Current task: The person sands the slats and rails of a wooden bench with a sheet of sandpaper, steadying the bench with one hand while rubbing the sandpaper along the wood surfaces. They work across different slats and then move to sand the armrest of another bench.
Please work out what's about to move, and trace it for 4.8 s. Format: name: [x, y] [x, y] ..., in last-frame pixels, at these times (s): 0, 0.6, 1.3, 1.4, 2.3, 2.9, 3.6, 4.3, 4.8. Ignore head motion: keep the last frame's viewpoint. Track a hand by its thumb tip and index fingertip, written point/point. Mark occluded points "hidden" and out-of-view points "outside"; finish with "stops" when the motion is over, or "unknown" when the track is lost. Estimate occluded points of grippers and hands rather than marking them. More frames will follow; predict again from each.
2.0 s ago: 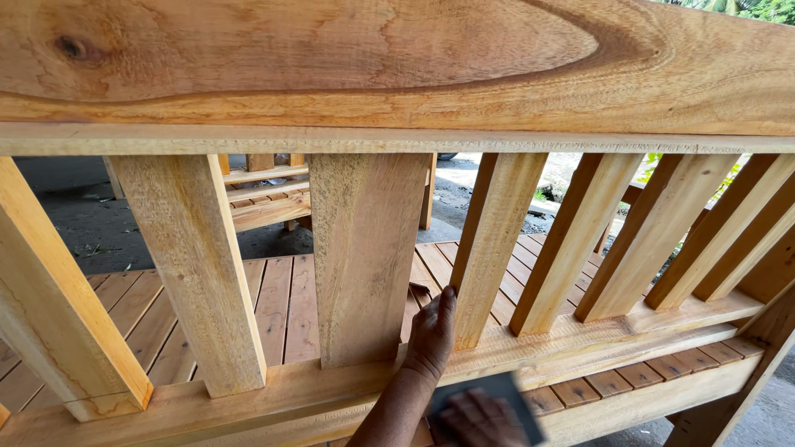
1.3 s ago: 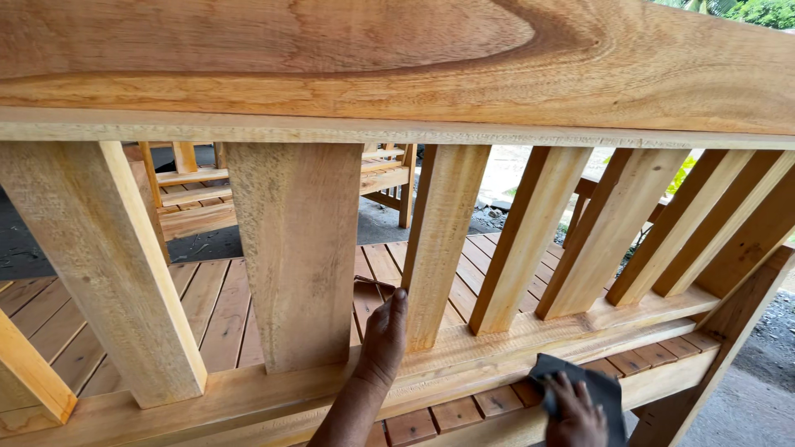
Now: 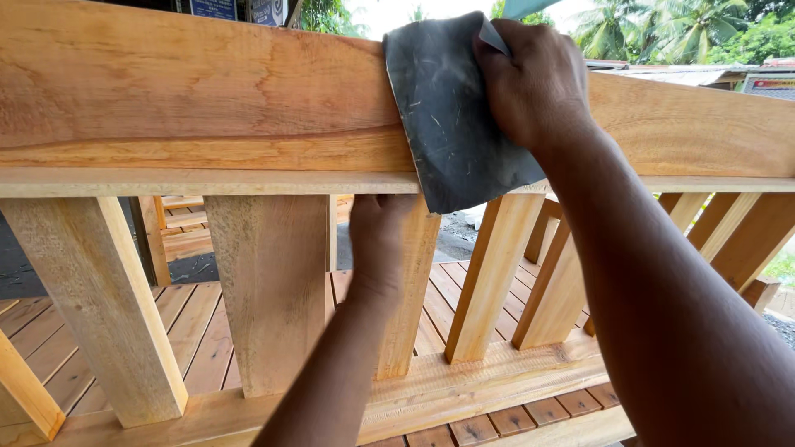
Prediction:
dark gray sandpaper sheet: [457, 112] [449, 118] [463, 164] [463, 167] [495, 254] [354, 295] [579, 261] [659, 317] [764, 282]
left hand: [404, 190]/[403, 170] [378, 167]/[375, 158] [381, 260]/[391, 257] [384, 276]/[393, 264] [380, 389]/[390, 391] [163, 177]/[179, 201] [282, 246]/[266, 240] [616, 223]/[586, 233] [704, 212]/[675, 243]
right hand: [484, 41]/[484, 55] [491, 55]/[489, 70] [485, 88]/[477, 112] [487, 92]/[477, 119] [502, 211]/[495, 203] [352, 334]/[314, 267] [566, 239]/[572, 262] [646, 302]/[621, 311] [748, 274]/[696, 289]

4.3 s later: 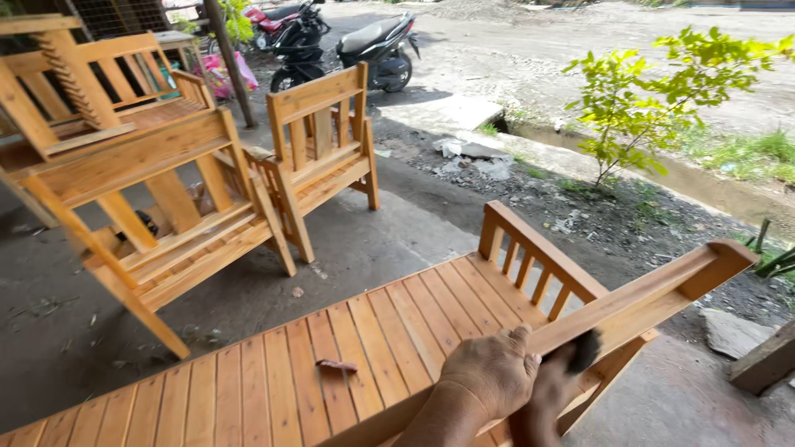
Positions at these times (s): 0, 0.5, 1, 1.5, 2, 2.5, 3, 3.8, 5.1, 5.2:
dark gray sandpaper sheet: [584, 350] [668, 321] [684, 347] [663, 356] [642, 373] [630, 379] [638, 364] [708, 369] [679, 326] [624, 370]
left hand: [538, 356]/[520, 335] [617, 315]/[594, 327] [660, 314]/[637, 329] [653, 318]/[631, 335] [649, 320]/[626, 336] [645, 312]/[624, 332] [643, 310]/[625, 326] [632, 318]/[615, 328] [620, 316]/[615, 309] [622, 316]/[614, 312]
right hand: [574, 340]/[557, 337] [657, 317]/[618, 318] [676, 339]/[639, 335] [663, 348]/[621, 354] [651, 349]/[625, 349] [644, 357]/[629, 352] [643, 347]/[639, 336] [641, 337]/[653, 315] [666, 327]/[674, 314] [650, 337]/[658, 327]

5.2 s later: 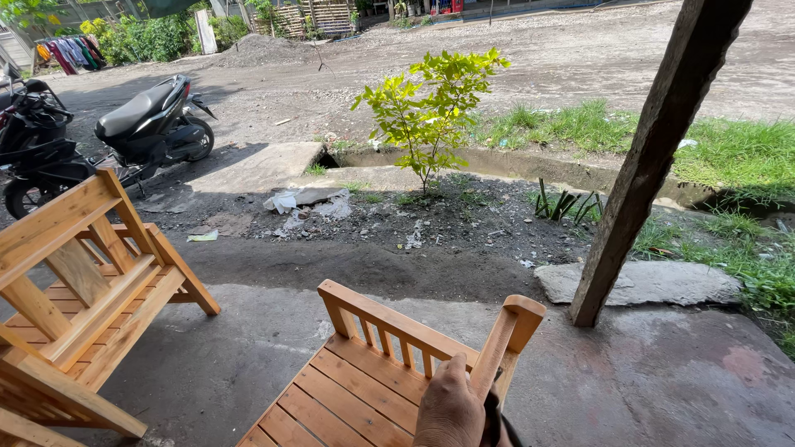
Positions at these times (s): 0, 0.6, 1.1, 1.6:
dark gray sandpaper sheet: [494, 410] [508, 408] [538, 360] [543, 344]
left hand: [467, 376]/[461, 367] [499, 351]/[483, 355] [500, 353]/[484, 359] [499, 355]/[487, 365]
right hand: [499, 366]/[502, 347] [504, 390]/[489, 390] [540, 359]/[520, 358] [553, 334]/[525, 335]

